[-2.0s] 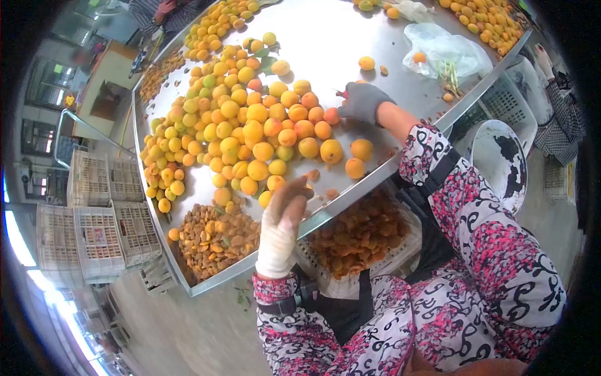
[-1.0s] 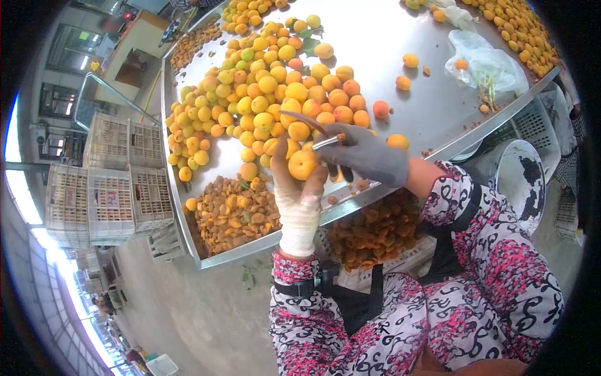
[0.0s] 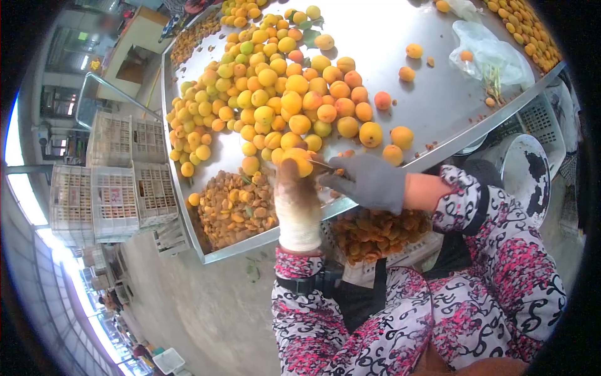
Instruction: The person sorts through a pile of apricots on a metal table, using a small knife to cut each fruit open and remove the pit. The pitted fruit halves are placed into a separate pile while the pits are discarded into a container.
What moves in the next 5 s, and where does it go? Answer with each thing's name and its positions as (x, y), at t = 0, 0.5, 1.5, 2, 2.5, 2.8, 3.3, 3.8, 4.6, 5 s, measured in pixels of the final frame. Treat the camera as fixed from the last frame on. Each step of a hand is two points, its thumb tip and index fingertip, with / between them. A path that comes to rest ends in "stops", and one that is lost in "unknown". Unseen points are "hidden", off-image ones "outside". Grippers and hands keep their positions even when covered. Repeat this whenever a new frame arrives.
small curved knife with red handle: (324, 165) (323, 157) (318, 159) (321, 135) (322, 111) (321, 108) (325, 97) (318, 117) (370, 62) (366, 67)
yellow-orange apricot: (297, 163) (299, 150) (300, 153) (280, 158) (329, 156) (320, 146) (321, 161) (329, 157) (343, 167) (343, 166)
left hand: (282, 164)/(299, 148) (286, 152)/(312, 136) (278, 151)/(298, 137) (276, 158)/(270, 146) (336, 159)/(314, 136) (327, 151)/(316, 127) (300, 154)/(324, 145) (313, 164)/(333, 155) (321, 150)/(343, 147) (342, 170)/(336, 146)
right hand: (325, 182)/(329, 175) (320, 174)/(327, 171) (316, 174)/(328, 167) (319, 152)/(327, 165) (313, 134)/(315, 141) (305, 123)/(313, 130) (319, 113)/(314, 123) (324, 158)/(309, 148) (342, 78)/(340, 96) (331, 82)/(333, 89)

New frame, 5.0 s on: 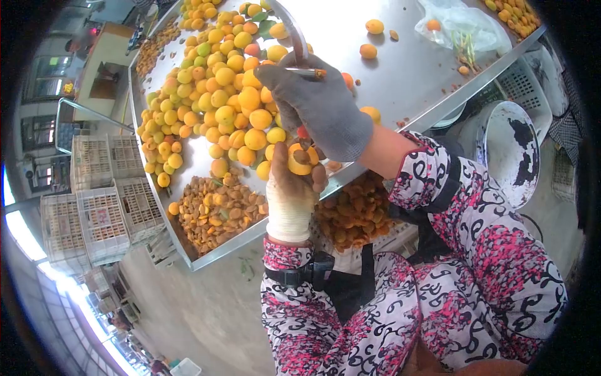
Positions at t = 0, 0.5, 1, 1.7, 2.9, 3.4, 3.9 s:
small curved knife with red handle: (300, 51) (300, 48) (281, 42) (327, 50) (271, 114) (276, 139) (278, 155)
yellow-orange apricot: (301, 159) (307, 165) (282, 153) (234, 163) hidden hidden hidden
red-blushed apricot: (347, 82) (347, 82) (347, 82) (347, 82) (276, 147) (246, 164) (244, 165)
left hand: (299, 163)/(292, 138) (310, 159)/(302, 141) (284, 152)/(278, 141) (241, 160)/(226, 146) (280, 160)/(261, 129) (248, 173)/(239, 146) (243, 172)/(242, 149)
right hand: (260, 75)/(268, 81) (265, 77)/(277, 91) (255, 63)/(268, 83) (328, 64)/(340, 60) (269, 135)/(278, 148) (280, 156)/(288, 147) (277, 174)/(295, 168)

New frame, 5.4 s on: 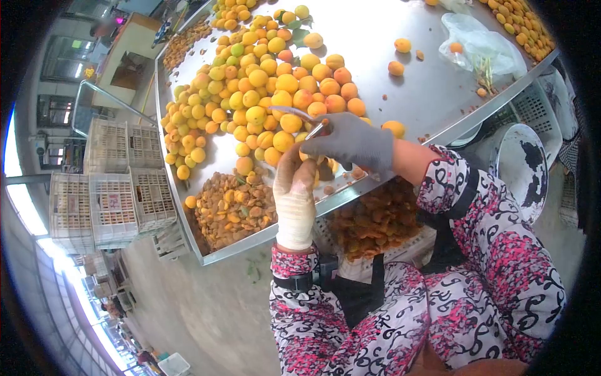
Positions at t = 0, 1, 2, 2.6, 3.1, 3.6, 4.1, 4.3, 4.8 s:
small curved knife with red handle: (310, 120) (301, 148) (335, 62) (351, 75) (342, 117) (314, 104) (314, 122) (308, 139) (309, 150)
red-blushed apricot: (308, 154) (314, 184) (326, 172) (278, 169) hidden hidden hidden hidden hidden
large yellow apricot: (364, 122) (364, 122) (364, 122) (364, 122) (354, 129) (307, 162) (300, 165) (306, 168) (310, 175)
left hand: (307, 167)/(302, 145) (312, 168)/(318, 151) (336, 168)/(324, 153) (289, 162)/(283, 150) (351, 200)/(346, 173) (326, 174)/(297, 140) (315, 175)/(291, 142) (321, 178)/(301, 145) (319, 182)/(311, 159)
right hand: (304, 147)/(316, 146) (310, 177)/(313, 169) (303, 79)/(324, 107) (341, 92)/(354, 86) (360, 141)/(361, 124) (315, 117)/(324, 138) (318, 145)/(319, 140) (311, 156)/(312, 152) (310, 164)/(317, 160)

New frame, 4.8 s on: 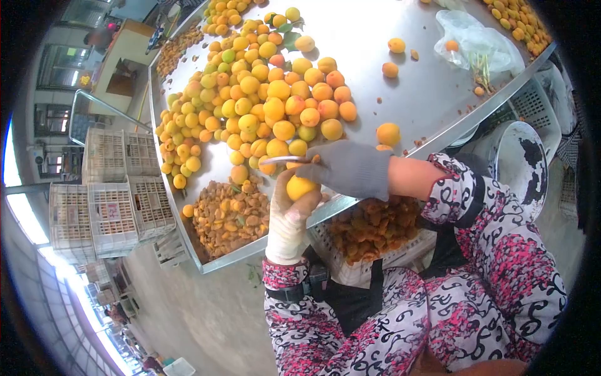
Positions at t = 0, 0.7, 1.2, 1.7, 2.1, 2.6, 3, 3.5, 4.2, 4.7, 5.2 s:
small curved knife with red handle: (300, 160) (301, 158) (303, 167) (302, 171) (295, 161) (295, 163) (294, 164) (293, 170) (287, 172) (299, 108) (291, 109)
large yellow apricot: (302, 186) (269, 178) (268, 179) (274, 168) (269, 161) (263, 166) (265, 163) (275, 168) (263, 174) (301, 168) (290, 153)
left hand: (311, 193)/(304, 168) (281, 188)/(261, 155) (284, 191)/(262, 154) (270, 176)/(277, 148) (275, 164)/(269, 145) (267, 166)/(266, 146) (256, 165)/(259, 146) (257, 163)/(276, 148) (250, 167)/(270, 143) (302, 168)/(283, 147) (301, 150)/(274, 133)
right hand: (302, 175)/(310, 169) (304, 173)/(315, 164) (307, 182)/(320, 173) (298, 189)/(309, 185) (291, 176)/(305, 177) (292, 179)/(305, 177) (292, 179)/(306, 177) (291, 185)/(296, 176) (291, 190)/(301, 174) (302, 161)/(292, 142) (273, 123)/(278, 133)

